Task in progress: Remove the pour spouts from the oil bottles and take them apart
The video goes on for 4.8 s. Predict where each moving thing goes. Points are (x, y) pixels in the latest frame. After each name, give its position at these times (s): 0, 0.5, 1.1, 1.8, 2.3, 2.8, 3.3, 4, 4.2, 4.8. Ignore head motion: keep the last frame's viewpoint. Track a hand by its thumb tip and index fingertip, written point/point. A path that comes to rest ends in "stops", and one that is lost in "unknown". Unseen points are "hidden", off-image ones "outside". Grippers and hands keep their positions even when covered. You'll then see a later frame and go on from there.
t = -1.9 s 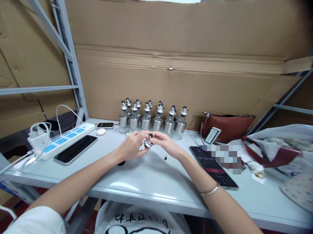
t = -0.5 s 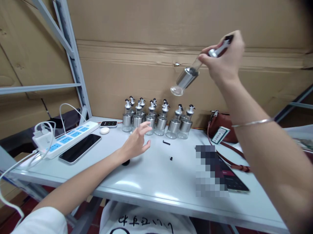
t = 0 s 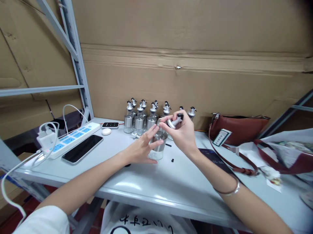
glass oil bottle with steel sleeve: (158, 143) (160, 149) (161, 150) (161, 151) (166, 140) (178, 130) hidden hidden hidden hidden
assembled silver and black pour spout: (175, 122) (174, 125) (171, 122) (169, 125) (177, 117) (187, 113) (182, 106) stops
left hand: (157, 162)/(164, 142) (155, 166)/(168, 153) (156, 167)/(171, 158) (156, 167)/(171, 158) (156, 157)/(166, 145) (127, 116)/(121, 110) (136, 123)/(123, 110) (134, 124)/(126, 113) (130, 128)/(124, 115) (128, 130)/(128, 115)
right hand: (161, 122)/(176, 121) (161, 128)/(170, 123) (169, 116)/(168, 118) (164, 121)/(164, 125) (168, 126)/(171, 114) (180, 119)/(182, 109) (174, 117)/(176, 108) (174, 116)/(178, 106) (178, 121)/(177, 111) (183, 135)/(180, 138)

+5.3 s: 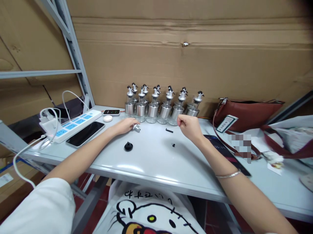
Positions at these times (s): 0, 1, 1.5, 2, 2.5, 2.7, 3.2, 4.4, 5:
silver pour spout body: (136, 128) (152, 130) (152, 132) (156, 134) (155, 135) (155, 137) stops
small black spout cap: (174, 145) (174, 145) (174, 145) (174, 145) (174, 145) (174, 145) (171, 144) (167, 138) (165, 132)
left hand: (133, 126)/(140, 125) (149, 134)/(144, 137) (152, 137)/(145, 138) (157, 145)/(151, 134) (156, 145)/(149, 137) (156, 146)/(148, 139) stops
right hand: (183, 125)/(181, 127) (164, 131)/(164, 129) (159, 130)/(156, 126) (160, 129)/(157, 127) (159, 131)/(158, 128) (167, 141)/(168, 137) (172, 145)/(172, 144) (169, 139)/(167, 140) (167, 134)/(166, 132)

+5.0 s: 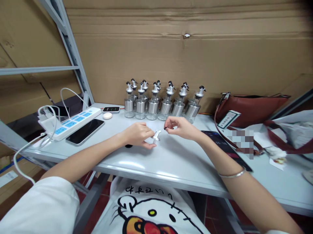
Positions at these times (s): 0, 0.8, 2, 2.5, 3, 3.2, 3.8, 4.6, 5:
round black spout stopper: (129, 146) (129, 146) (129, 146) (129, 146) (129, 146) (129, 146) (129, 146) (149, 133) (153, 132)
left hand: (156, 145)/(150, 138) (156, 145)/(150, 137) (157, 144)/(150, 136) (157, 146)/(150, 138) (157, 147)/(150, 139) (157, 147)/(150, 139) (157, 146)/(149, 138) (148, 137)/(146, 133) (152, 136)/(151, 134)
right hand: (167, 130)/(166, 129) (163, 133)/(162, 130) (162, 129)/(156, 129) (162, 131)/(157, 130) (162, 131)/(157, 130) (162, 132)/(157, 131) (159, 136)/(156, 131) (158, 134)/(155, 131) (160, 135)/(158, 130)

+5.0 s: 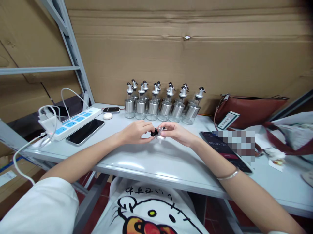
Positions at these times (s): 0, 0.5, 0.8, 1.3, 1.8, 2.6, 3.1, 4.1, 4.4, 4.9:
silver pour spout body: (160, 134) (161, 131) (162, 130) (166, 121) (162, 124) (159, 129) (157, 131) (155, 129) stops
small black spout cap: (165, 128) (167, 126) (168, 125) (171, 117) hidden hidden hidden hidden hidden hidden
left hand: (153, 137)/(152, 134) (151, 133)/(146, 134) (151, 133)/(146, 134) (152, 132)/(148, 135) (151, 133)/(148, 134) (149, 136)/(159, 128) (147, 138)/(156, 133) (152, 135)/(158, 125) (152, 135)/(156, 125) (151, 135)/(149, 133)
right hand: (160, 135)/(159, 131) (161, 132)/(160, 127) (163, 130)/(162, 126) (166, 120)/(165, 118) (162, 124)/(160, 121) (159, 130)/(158, 126) (158, 133)/(158, 129) (157, 133)/(155, 127) stops

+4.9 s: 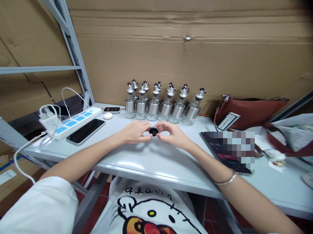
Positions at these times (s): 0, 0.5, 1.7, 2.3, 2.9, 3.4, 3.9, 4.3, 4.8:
silver pour spout body: (154, 129) (154, 129) (153, 133) (154, 133) (155, 136) (155, 130) stops
thin black spout lever: hidden hidden hidden hidden hidden hidden (170, 128) (169, 130) (161, 125)
left hand: (151, 135)/(149, 133) (151, 136)/(147, 135) (150, 141)/(147, 139) (151, 141)/(148, 140) (153, 135)/(152, 132) (155, 137)/(156, 131) (151, 137)/(152, 133) (151, 137)/(154, 133) (151, 138)/(157, 134)
right hand: (157, 136)/(155, 130) (158, 137)/(154, 130) (158, 141)/(155, 135) (158, 141)/(157, 137) (159, 138)/(157, 131) (159, 134)/(157, 131) (175, 129)/(171, 129) (175, 132)/(172, 132) (165, 129)/(167, 129)

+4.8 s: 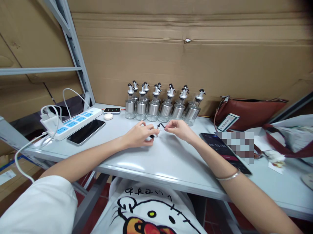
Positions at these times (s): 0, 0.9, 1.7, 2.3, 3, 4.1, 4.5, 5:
silver pour spout body: (156, 131) (154, 132) (154, 130) (154, 132) (155, 137) (153, 138) (153, 136) (154, 140)
round black spout stopper: (152, 136) (151, 135) (149, 133) (149, 135) (150, 139) (149, 140) (148, 139) (149, 143)
thin black spout lever: (161, 125) (158, 124) (158, 125) (158, 128) (160, 132) (159, 132) (158, 131) (160, 138)
left hand: (152, 139)/(158, 135) (151, 137)/(155, 133) (150, 137)/(158, 123) (150, 137)/(158, 126) (150, 142)/(160, 129) (149, 143)/(161, 129) (148, 141)/(158, 128) (152, 145)/(162, 130)
right hand: (165, 129)/(167, 130) (161, 130)/(163, 130) (159, 134)/(160, 128) (158, 133)/(158, 131) (161, 140)/(154, 136) (154, 140)/(150, 135) (155, 139)/(152, 137) (158, 137)/(154, 137)

